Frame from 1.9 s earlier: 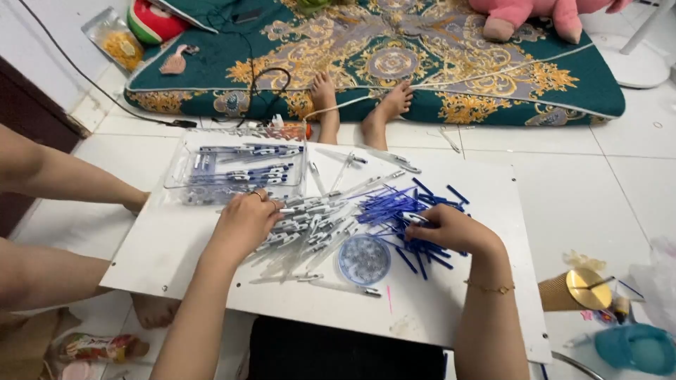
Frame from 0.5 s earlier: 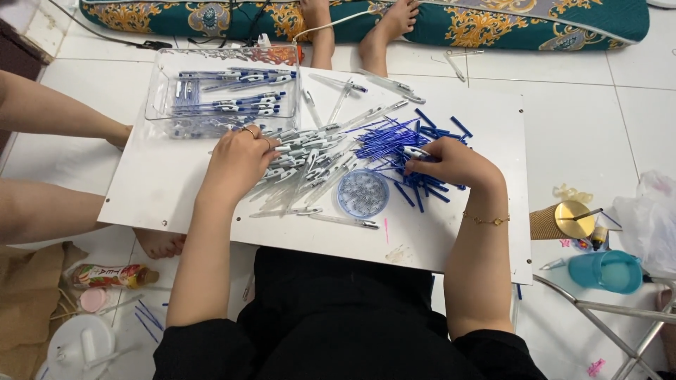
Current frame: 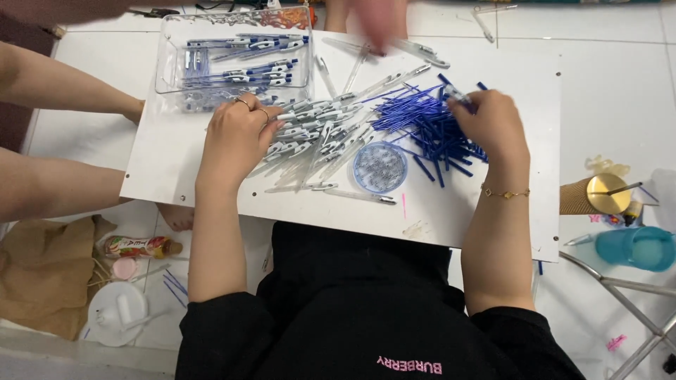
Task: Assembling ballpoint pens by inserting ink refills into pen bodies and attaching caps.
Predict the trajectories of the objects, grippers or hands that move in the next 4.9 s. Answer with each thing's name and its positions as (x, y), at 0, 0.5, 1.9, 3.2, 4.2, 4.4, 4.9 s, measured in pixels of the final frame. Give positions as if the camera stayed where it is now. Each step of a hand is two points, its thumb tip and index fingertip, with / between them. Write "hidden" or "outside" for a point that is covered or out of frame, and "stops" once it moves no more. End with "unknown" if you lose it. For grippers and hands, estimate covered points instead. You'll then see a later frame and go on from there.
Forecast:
assembled pen with white clip and blue button: (458, 98) (462, 86) (444, 93) (429, 105) (413, 120) (410, 119) (399, 114)
blue push-button cap: hidden hidden hidden (365, 77) (363, 78) (358, 81) (348, 78)
left hand: (279, 123)/(276, 119) (264, 130)/(263, 116) (253, 58)/(255, 38) (341, 96)/(373, 104) (348, 101)/(361, 104) (346, 105)/(360, 103) (338, 105)/(355, 106)
right hand: (452, 109)/(459, 114) (458, 94)/(468, 88) (449, 99)/(453, 98) (443, 76)/(396, 114) (382, 107)/(381, 110) (381, 110)/(379, 111) (371, 111)/(371, 112)

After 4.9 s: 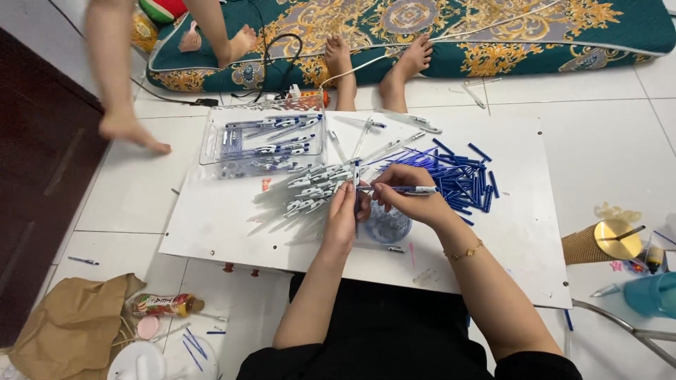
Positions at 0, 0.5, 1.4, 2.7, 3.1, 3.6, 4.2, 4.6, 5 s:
assembled pen with white clip and blue button: (399, 189) (398, 194) (410, 206) (409, 188) (422, 177) (422, 192) (419, 205) (402, 190) (427, 183)
clear pen barrel with white clip: (356, 190) (355, 187) (367, 201) (374, 213) (380, 212) (357, 223) (358, 227) (372, 235) (365, 228)
blue push-button cap: (357, 163) (357, 166) hidden hidden (401, 196) (369, 184) (359, 184) (368, 186) (377, 188)
left hand: (350, 184)/(364, 184) (350, 187)/(357, 184) (365, 214)/(366, 198) (383, 212)/(382, 213) (386, 212)/(386, 215) (351, 204)/(372, 213) (352, 208)/(365, 217) (374, 215)/(382, 230) (363, 212)/(373, 222)
right hand: (376, 188)/(376, 189) (373, 194)/(375, 197) (386, 207)/(389, 205) (383, 184)/(406, 214) (394, 171)/(418, 204) (436, 163)/(386, 197) (388, 192)/(386, 203) (381, 187)/(387, 208) (461, 158)/(405, 176)

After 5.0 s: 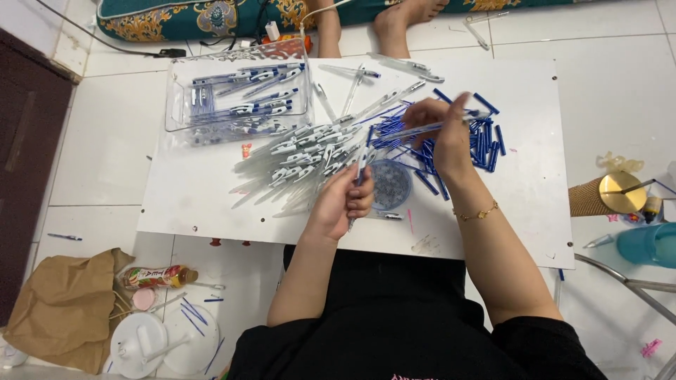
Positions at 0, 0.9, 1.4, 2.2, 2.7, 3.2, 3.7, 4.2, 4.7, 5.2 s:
assembled pen with white clip and blue button: (428, 128) (402, 155) (402, 166) (410, 127) (445, 111) (405, 140) (395, 143) (417, 132) (432, 134) (427, 128)
clear pen barrel with white clip: (358, 182) (354, 191) (348, 170) (372, 164) (379, 174) (381, 183) (363, 149) (342, 161) (356, 182) (326, 168)
blue push-button cap: (370, 135) (349, 139) (346, 130) (379, 131) hidden hidden hidden hidden hidden hidden
thin blue ink refill: hidden hidden hidden hidden hidden (391, 156) (401, 162) (410, 168) hidden hidden
left hand: (355, 163)/(366, 174) (346, 169)/(358, 174) (345, 168)/(352, 159) (370, 165)/(385, 170) (375, 171)/(389, 178) (379, 183)/(389, 182) (354, 165)/(363, 165) (330, 168)/(344, 162) (345, 188)/(355, 183) (324, 176)/(335, 165)
right hand: (470, 95)/(403, 120) (376, 153)/(375, 156) (366, 160)/(370, 164) (379, 124)/(377, 137) (443, 116)/(454, 122) (391, 147)/(389, 160) (378, 146)/(385, 172) (397, 150)/(399, 153) (423, 148)/(429, 161) (421, 136)/(414, 130)

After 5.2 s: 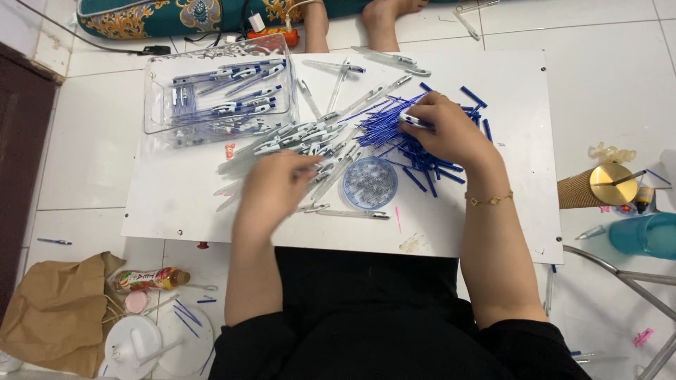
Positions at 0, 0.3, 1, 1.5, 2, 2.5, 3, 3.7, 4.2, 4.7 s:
assembled pen with white clip and blue button: (415, 121) (416, 114) (416, 111) (433, 107) (374, 137) (366, 152) (356, 158) (375, 152) (402, 146) (376, 155)
clear pen barrel with white clip: (312, 167) (265, 146) hidden hidden hidden hidden hidden hidden hidden hidden
clear pen barrel with white clip: hidden hidden (272, 85) (258, 61) (312, 163) (317, 167) (313, 165) (319, 151) (330, 157) (323, 160)
blue push-button cap: hidden hidden (286, 81) (252, 37) (300, 123) (311, 124) (307, 124) (321, 131) (333, 119) (325, 121)
left hand: (310, 176)/(321, 163) (278, 152)/(280, 135) (271, 96)/(268, 81) (258, 61)/(246, 43) (295, 133)/(313, 135) (303, 137)/(325, 129) (298, 137)/(319, 135) (322, 155)/(318, 140) (328, 140)/(336, 154) (314, 134)/(341, 157)
right hand: (410, 130)/(402, 124) (414, 118)/(413, 82) (425, 115)/(413, 95) (424, 80)/(406, 89) (357, 135)/(354, 127) (346, 153)/(344, 151) (334, 157)/(334, 156) (352, 151)/(355, 147) (367, 132)/(368, 143) (350, 146)/(356, 158)

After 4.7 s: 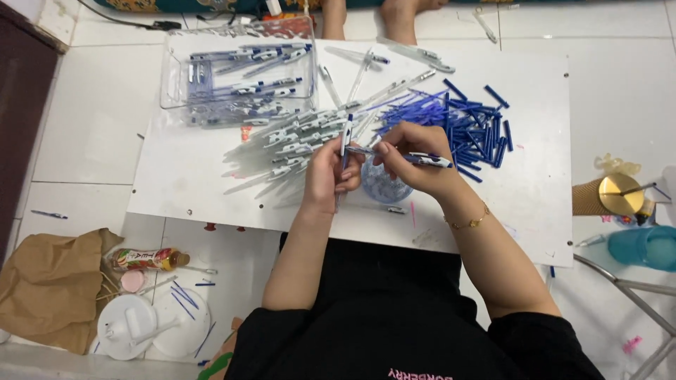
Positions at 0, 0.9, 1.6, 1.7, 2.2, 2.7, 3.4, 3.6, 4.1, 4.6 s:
assembled pen with white clip and blue button: (404, 155) (382, 185) (382, 206) (395, 186) (402, 158) (437, 130) (389, 147) (380, 162) (419, 153) (440, 110)
clear pen barrel with white clip: (343, 156) (332, 156) (332, 159) (330, 159) (369, 188) (360, 187) (336, 170) (333, 167) (346, 175) (367, 182)
blue push-button cap: (350, 117) (332, 130) (334, 139) (331, 136) hidden hidden (341, 125) (336, 124) (359, 130) hidden
left hand: (337, 130)/(362, 155) (323, 148)/(347, 169) (325, 161)/(328, 156) (323, 160)/(343, 159) (365, 165)/(368, 192) (359, 167)/(375, 177) (328, 152)/(337, 169) (324, 152)/(336, 168) (342, 159)/(352, 176) (365, 169)/(373, 187)
right hand: (379, 144)/(382, 156) (354, 175)/(364, 177) (360, 182)/(368, 191) (387, 178)/(380, 170) (376, 135)/(390, 163) (457, 106)/(402, 113) (365, 138)/(368, 150) (356, 149)/(357, 154) (401, 118)/(396, 125) (429, 101)/(437, 111)

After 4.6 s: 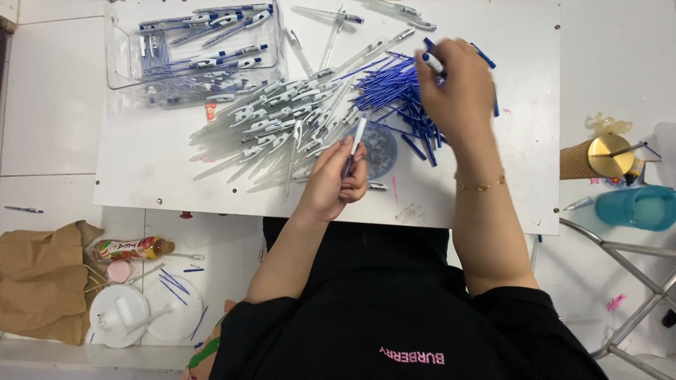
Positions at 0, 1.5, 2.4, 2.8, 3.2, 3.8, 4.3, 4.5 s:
assembled pen with white clip and blue button: (433, 63) (401, 71) (439, 39) (428, 53) (430, 51) (446, 33) (440, 81) (428, 99)
clear pen barrel with white clip: (352, 153) (343, 184) (351, 148) (268, 122) hidden hidden hidden hidden
clear pen with white clip and blue button: hidden hidden hidden hidden hidden hidden (288, 110) (321, 135)
thin blue ink refill: (348, 165) (384, 115) hidden hidden hidden hidden hidden hidden
left hand: (348, 138)/(358, 158) (345, 164)/(358, 168) (366, 152)/(349, 136) (274, 114)/(262, 115) (221, 66)/(218, 53) (227, 21)/(224, 14) (298, 128)/(292, 108) (302, 131)/(320, 127)
right hand: (420, 53)/(429, 65) (379, 92)/(384, 98) (419, 39)/(410, 58) (418, 47)/(422, 74) (424, 48)/(429, 70) (438, 28)/(439, 52) (417, 56)/(399, 73) (460, 72)/(381, 99)

